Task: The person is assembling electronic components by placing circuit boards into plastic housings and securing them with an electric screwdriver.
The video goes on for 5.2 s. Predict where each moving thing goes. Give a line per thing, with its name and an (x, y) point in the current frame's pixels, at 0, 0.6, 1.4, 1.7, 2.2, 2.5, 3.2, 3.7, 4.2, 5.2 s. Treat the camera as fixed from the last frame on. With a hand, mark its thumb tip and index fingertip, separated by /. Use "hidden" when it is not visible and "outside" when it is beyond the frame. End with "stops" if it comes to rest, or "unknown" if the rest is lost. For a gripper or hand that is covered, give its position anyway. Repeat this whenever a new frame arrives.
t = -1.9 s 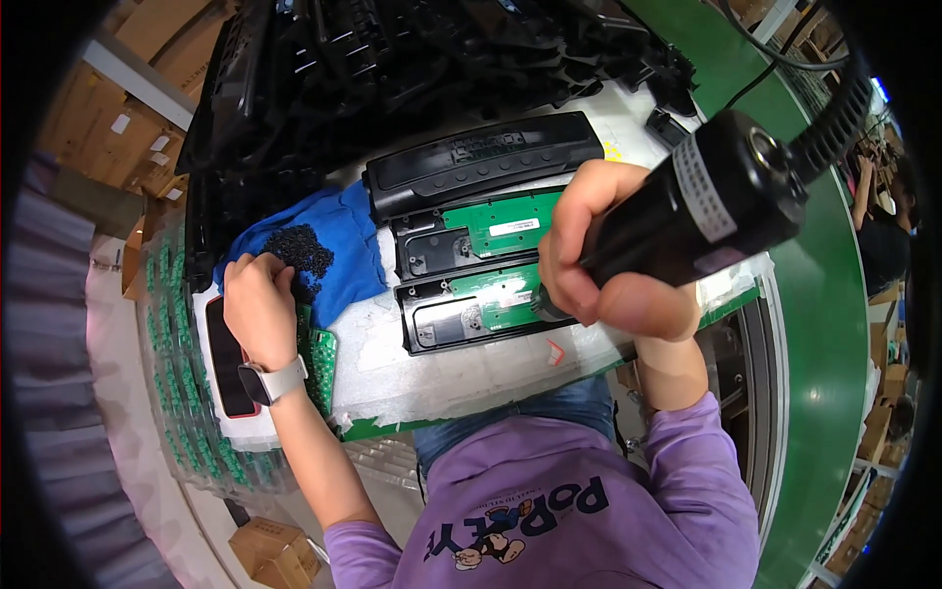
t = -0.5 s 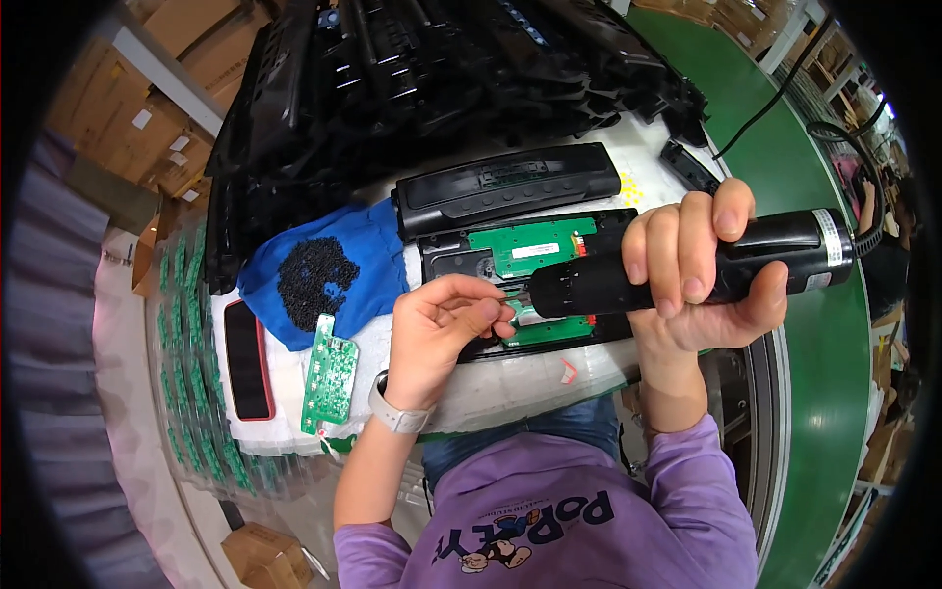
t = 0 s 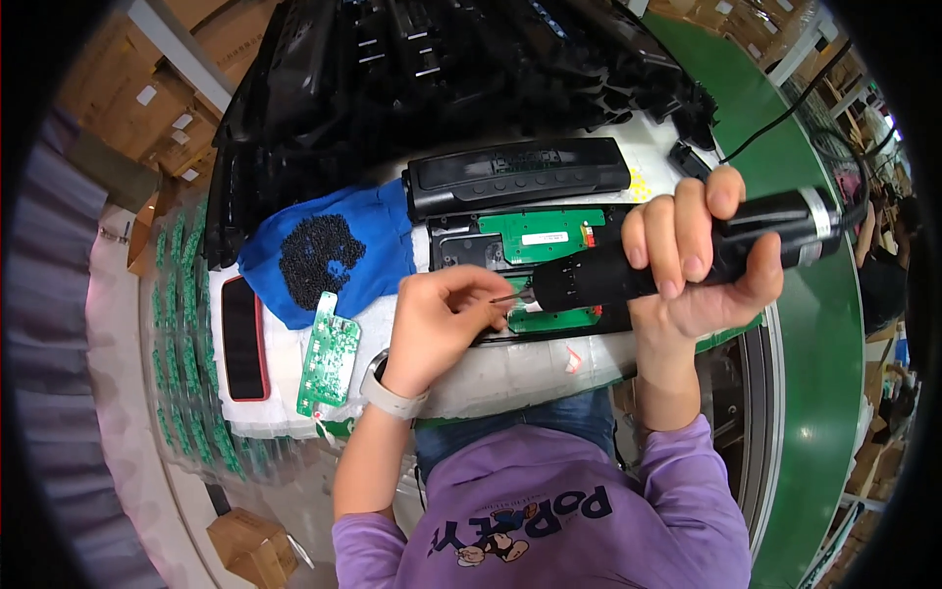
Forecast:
black electric screwdriver: (680, 250) (629, 241) (679, 228) (661, 218) (559, 169) (520, 177) (486, 173) (654, 188) (644, 189) (725, 251)
left hand: (499, 291)/(503, 288) (498, 289)/(499, 276) (500, 302)/(504, 286) (493, 306)/(492, 272) (322, 263)/(307, 259) (311, 249)/(307, 253) (374, 237)/(378, 242) (447, 280)/(453, 277) (465, 300)/(464, 292) (487, 306)/(486, 304)
right hand: (787, 248)/(727, 196) (530, 310)/(544, 262) (780, 201)/(725, 169) (740, 165)/(687, 146) (481, 211)/(484, 188) (436, 239)/(452, 211) (420, 266)/(421, 219) (725, 169)/(650, 133) (712, 173)/(628, 145) (651, 295)/(656, 261)

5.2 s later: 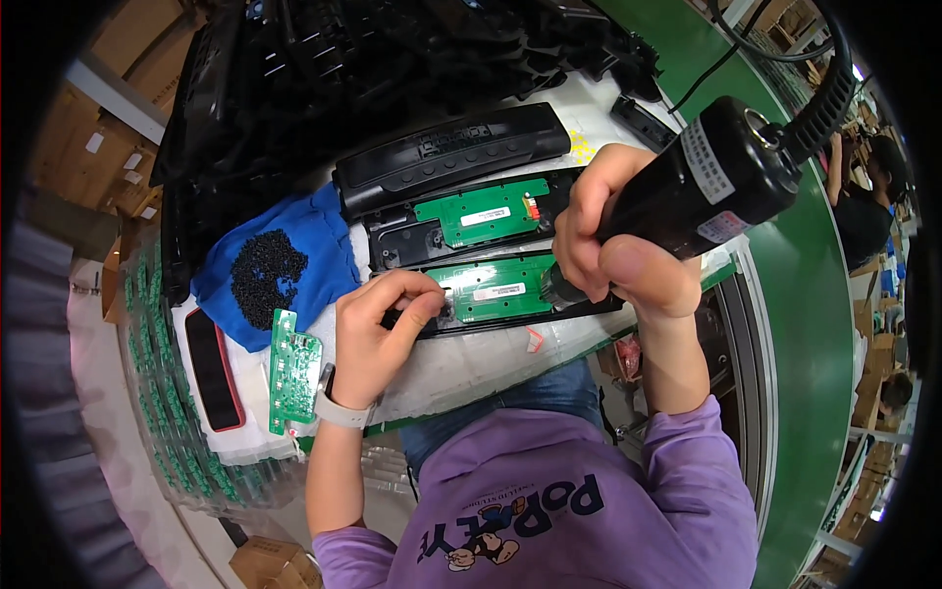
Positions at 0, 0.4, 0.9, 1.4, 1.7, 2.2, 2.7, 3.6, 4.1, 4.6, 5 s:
black electric screwdriver: (670, 199) (662, 230) (626, 192) (600, 194) (665, 181) (693, 161) (653, 143) (658, 186) (679, 217) stops
black housing with fitted circuit board: (493, 292) (493, 292) (493, 292) (493, 292) (493, 292) (493, 292) (502, 287) (501, 201) (479, 206) (447, 144) (435, 149)
black housing with fitted circuit board: (478, 216) (478, 216) (478, 216) (478, 216) (478, 216) (478, 216) (478, 216) (486, 230) (488, 235) (454, 174) (434, 179)
left hand: (432, 297)/(432, 295) (435, 296)/(436, 297) (424, 298)/(425, 290) (430, 303)/(428, 295) (401, 285)/(396, 281) (397, 289)/(381, 267) (467, 343)/(463, 294) (430, 196)/(422, 197) (428, 288)/(380, 242) (366, 209)/(335, 167) (377, 227)/(346, 189)
right hand: (588, 261)/(590, 222) (557, 292)/(573, 245) (735, 169)/(629, 122) (686, 135)/(604, 114) (729, 147)/(660, 131) (685, 151)/(641, 134) (596, 161)/(598, 174) (637, 199)/(659, 152) (562, 204)/(591, 155) (537, 137)/(560, 88) (452, 82)/(452, 6)

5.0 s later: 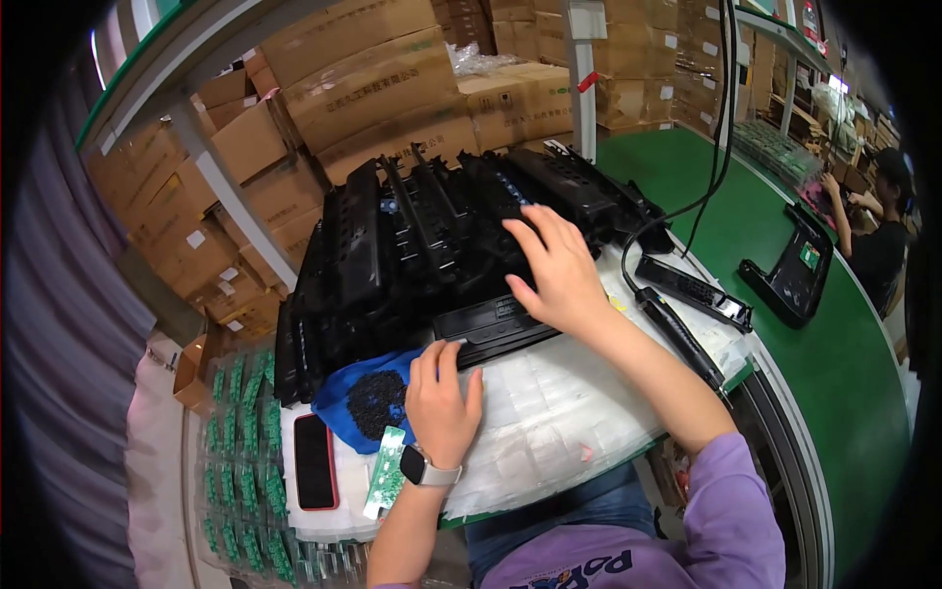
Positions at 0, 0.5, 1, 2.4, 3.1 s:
black plastic housing with buttons: hidden (499, 200) (571, 203) (548, 363) (548, 363)
black plastic housing with buttons: hidden hidden (560, 246) (547, 418) (547, 418)
left hand: (473, 373)/(454, 345) (491, 386)/(482, 375) (499, 392)/(492, 373) (557, 451)/(539, 411) (554, 448)/(532, 399)
right hand: (520, 274)/(516, 223) (512, 252)/(515, 237) (608, 294)/(616, 277) (538, 237)/(529, 219) (522, 239)/(519, 216)

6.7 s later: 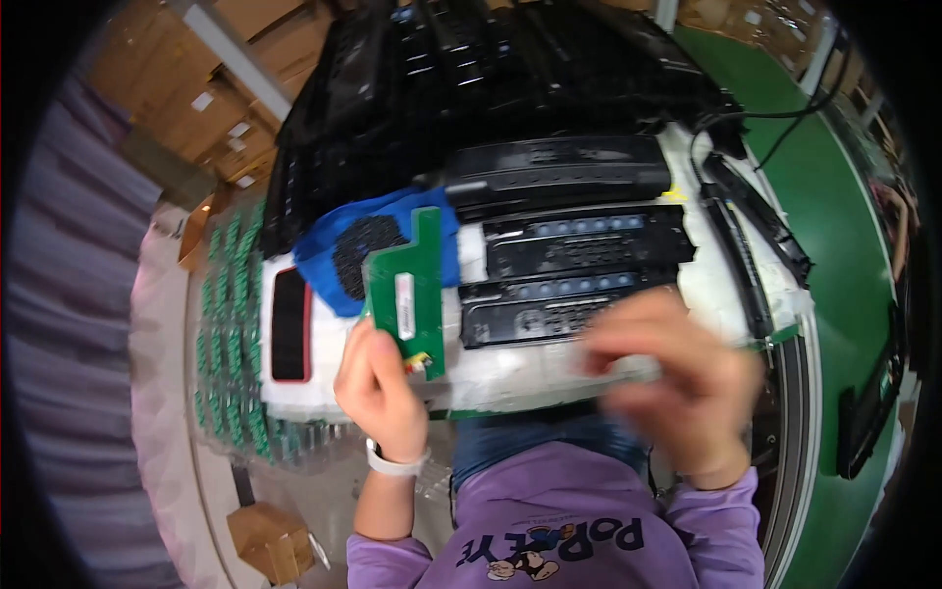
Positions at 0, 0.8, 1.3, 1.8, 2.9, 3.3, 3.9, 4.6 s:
green circuit board: (408, 299) (609, 229) (590, 232) stops
green circuit board: (380, 343) (380, 343) (380, 343) (380, 343) (366, 330) (516, 294) (654, 298) (582, 298)
left hand: (387, 334)/(401, 337) (542, 296)/(539, 268) (537, 305)/(535, 270) (539, 307)/(531, 270) (343, 345)/(332, 330) (516, 376)/(510, 347) (351, 288)/(344, 283) (366, 262)/(354, 254)
right hand: (628, 403)/(628, 329) (641, 269)/(626, 236) (623, 264)/(615, 241) (623, 271)/(614, 245) (472, 417)/(458, 370) (515, 371)/(521, 321) (685, 322)/(683, 303) (622, 333)/(616, 304)

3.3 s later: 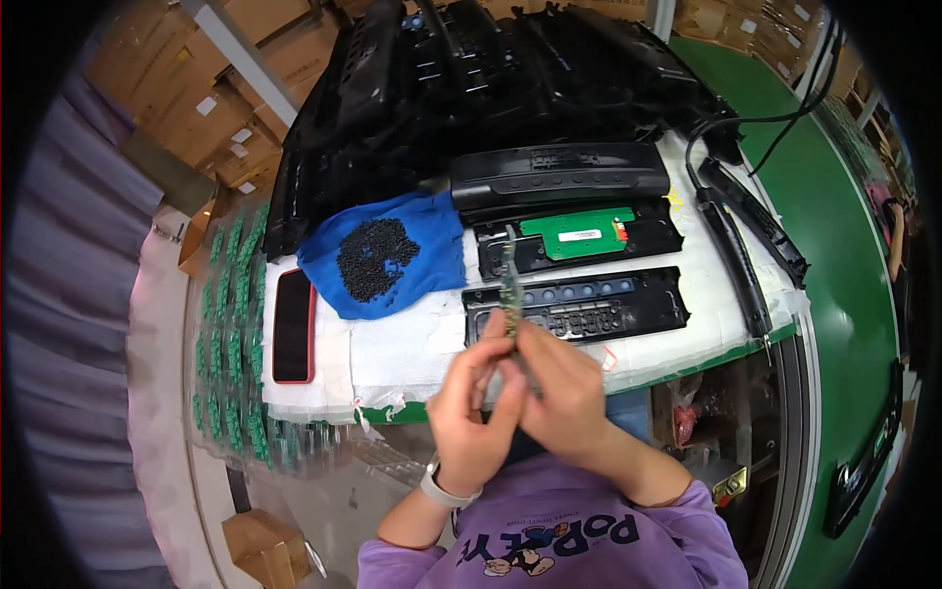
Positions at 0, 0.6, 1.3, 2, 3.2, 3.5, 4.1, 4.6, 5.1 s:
black electric screwdriver: (737, 261) (737, 261) (737, 261) (737, 261) (757, 227) (705, 132) (783, 249) (774, 267) (774, 226)
green circuit board: (511, 294) (645, 295) (575, 299) stops
pinch of small black screws: hidden hidden (352, 264) (382, 247) (513, 250) (501, 240) (505, 251) stops
left hand: (512, 373)/(506, 346) (350, 292)/(343, 287) (364, 268)/(352, 260) (378, 238)/(383, 242) (502, 240)/(516, 251) (496, 239)/(508, 244) stops
right hand: (511, 370)/(516, 320) (675, 317)/(673, 299) (614, 332)/(608, 303) (604, 344)/(603, 316) (759, 224)/(740, 202) (728, 122)/(678, 85) (792, 221)/(779, 200) (767, 245)/(798, 234) (691, 178)/(687, 111)

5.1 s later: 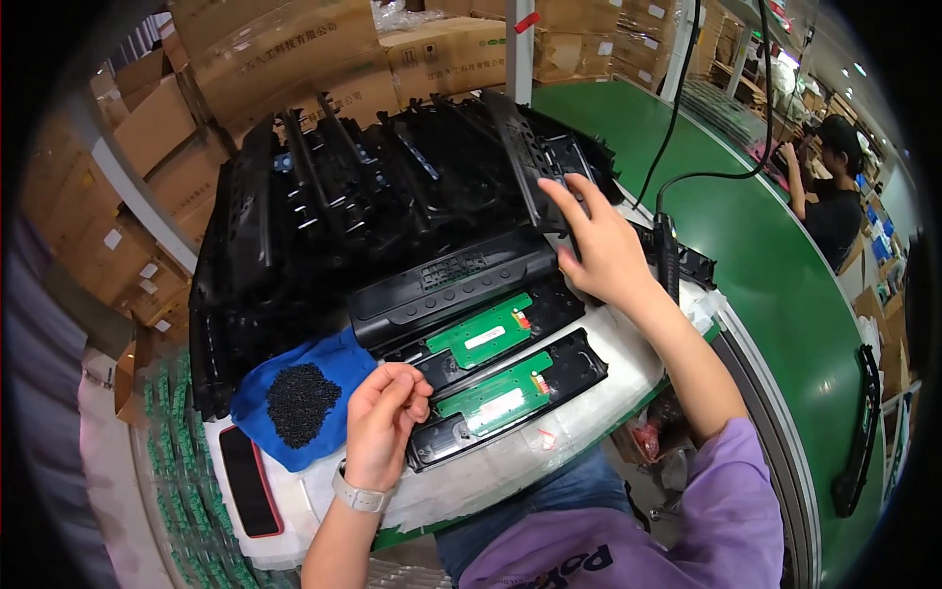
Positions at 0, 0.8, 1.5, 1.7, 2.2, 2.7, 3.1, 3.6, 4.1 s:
black electric screwdriver: (667, 262) (667, 262) (667, 262) (667, 262) (667, 262) (667, 262) (667, 262) (662, 278) (475, 282)
long black plastic housing: (520, 158) (443, 107) (419, 158) stops
long black plastic housing: (574, 177) (574, 177) (574, 177) (581, 216) (598, 220) (522, 127) (512, 135) (512, 135) hidden
right hand: (573, 243)/(555, 183) (529, 149)/(501, 119) (551, 214)/(546, 162) (596, 277)/(620, 227) (610, 283)/(635, 246) (539, 146)/(558, 125) (607, 204)/(616, 178) (651, 264)/(669, 257) (679, 181)/(481, 103)

